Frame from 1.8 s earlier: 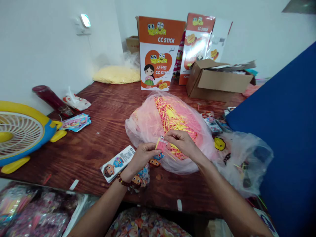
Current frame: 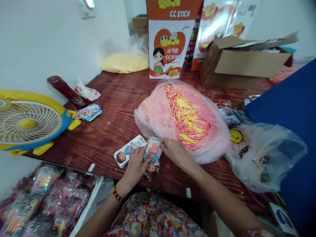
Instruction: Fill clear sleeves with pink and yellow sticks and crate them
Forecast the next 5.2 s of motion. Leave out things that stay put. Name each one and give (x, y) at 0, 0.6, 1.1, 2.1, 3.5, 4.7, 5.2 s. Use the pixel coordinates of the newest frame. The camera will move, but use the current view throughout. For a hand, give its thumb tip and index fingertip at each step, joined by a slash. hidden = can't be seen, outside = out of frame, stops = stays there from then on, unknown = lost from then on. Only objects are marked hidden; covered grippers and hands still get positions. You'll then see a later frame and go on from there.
clear cartoon sleeve of pink sticks: (153, 154) (152, 164) stops
clear cartoon sleeve for pink and yellow sticks: hidden hidden hidden (130, 147) (151, 154) (170, 152) (171, 152)
bunch of pink and yellow sticks: hidden hidden hidden (204, 123) (195, 122) (184, 132) (192, 127)
left hand: (151, 158)/(150, 147) (136, 143)/(134, 140) (135, 141)/(132, 140) (129, 138)/(130, 137) (157, 143)/(155, 143) (179, 139)/(175, 143) (180, 139)/(175, 145)
right hand: (163, 144)/(163, 144) (200, 129)/(199, 129) (198, 130)/(196, 129) (200, 125)/(200, 126) (196, 122)/(194, 122) (182, 134)/(188, 138) (190, 129)/(190, 134)

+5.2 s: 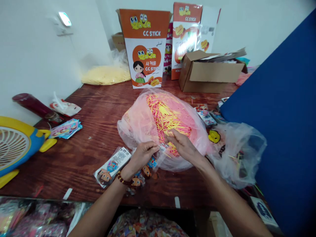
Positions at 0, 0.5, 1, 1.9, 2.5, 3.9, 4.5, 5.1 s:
clear cartoon sleeve for pink and yellow sticks: (153, 162) (157, 160) (158, 154) (151, 147) (141, 155) (139, 161) (133, 164) (138, 167)
stack of filled cartoon sleeves: (136, 181) (136, 181) (136, 181) (136, 181) (136, 181) (136, 181) (136, 181) (138, 173)
bunch of pink and yellow sticks: (169, 135) (175, 131) (162, 139) (152, 140) (142, 150) (142, 155) (134, 157) (138, 160)
left hand: (160, 148)/(157, 155) (163, 145)/(160, 153) (162, 142)/(163, 145) (155, 144)/(155, 146) (145, 155)/(145, 153) (145, 160)/(145, 157) (134, 167)/(133, 165) (133, 168)/(131, 160)
right hand: (168, 136)/(168, 141) (175, 128)/(172, 127) (166, 133)/(162, 123) (157, 141)/(159, 140) (145, 148)/(148, 149) (146, 146)/(147, 149) (138, 148)/(136, 148) (146, 166)/(148, 170)

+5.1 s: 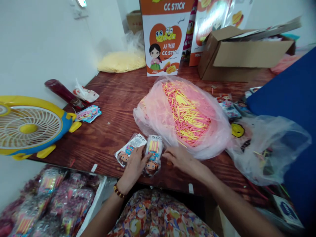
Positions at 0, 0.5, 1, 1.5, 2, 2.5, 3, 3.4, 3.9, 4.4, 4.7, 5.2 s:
clear cartoon sleeve for pink and yellow sticks: (154, 153) (154, 155) (152, 166) (89, 204) outside outside (75, 222) (74, 227) outside outside outside (14, 236)
stack of filled cartoon sleeves: (153, 158) (154, 159) (147, 173) (70, 224) outside outside outside outside outside outside outside outside
left hand: (149, 153)/(147, 146) (155, 154)/(151, 148) (153, 176)/(152, 160) (79, 225)/(88, 197) outside outside outside outside outside outside outside outside
right hand: (163, 152)/(164, 156) (159, 157)/(162, 149) unknown

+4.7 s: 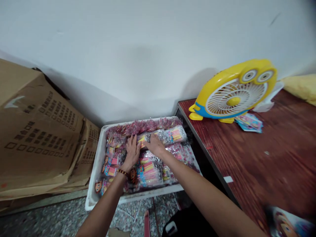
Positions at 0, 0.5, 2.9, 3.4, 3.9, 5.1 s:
stack of empty cartoon sleeves: (294, 225) (294, 225) (294, 225) (270, 209) (269, 211) outside
right hand: (144, 142)/(150, 137) (171, 161)/(167, 153) unknown

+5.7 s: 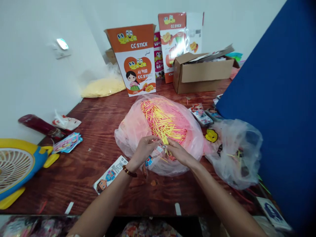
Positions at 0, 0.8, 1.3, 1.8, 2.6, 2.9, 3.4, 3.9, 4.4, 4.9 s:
clear cartoon sleeve for yellow sticks: (152, 158) (180, 148) (188, 167) (154, 153) (149, 160) (152, 165) (134, 184) (141, 181) (139, 186) (139, 184)
bunch of yellow sticks: (165, 141) hidden hidden (170, 145) (166, 144) (162, 145) (173, 151) (173, 153) (173, 151) (173, 148)
left hand: (162, 141)/(163, 144) (190, 133)/(184, 131) (199, 148)/(195, 148) (170, 137)/(164, 140) (159, 143)/(158, 140) (162, 146)/(163, 148) (142, 163)/(141, 168) (138, 165)/(139, 166) (141, 173)/(141, 171) (141, 173)/(141, 173)

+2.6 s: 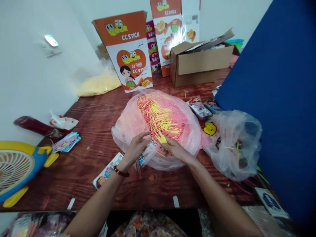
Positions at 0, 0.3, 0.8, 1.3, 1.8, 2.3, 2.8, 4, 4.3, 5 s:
clear cartoon sleeve for yellow sticks: (145, 155) (148, 160) (131, 179) (139, 176) (137, 181) (137, 178) (140, 178) (140, 180) (141, 175) (142, 169)
bunch of yellow sticks: (162, 139) (158, 140) (170, 145) (170, 147) (170, 145) (170, 142) (167, 143) (152, 153) (154, 148) (151, 151)
left hand: (154, 138)/(154, 134) (157, 140)/(159, 142) (138, 158)/(138, 163) (135, 160)/(137, 161) (138, 168)/(139, 166) (138, 168)/(138, 168) (145, 164)/(143, 167) (147, 163)/(145, 168) (145, 162)/(145, 168) (146, 159)/(147, 163)
right hand: (160, 145)/(161, 145) (158, 149)/(156, 147) (167, 149)/(167, 149) (167, 150)/(166, 150) (163, 145)/(161, 145) (165, 143)/(165, 142) (164, 140)/(164, 139) (151, 158)/(152, 160) (151, 151)/(154, 154) (148, 149)/(146, 147)

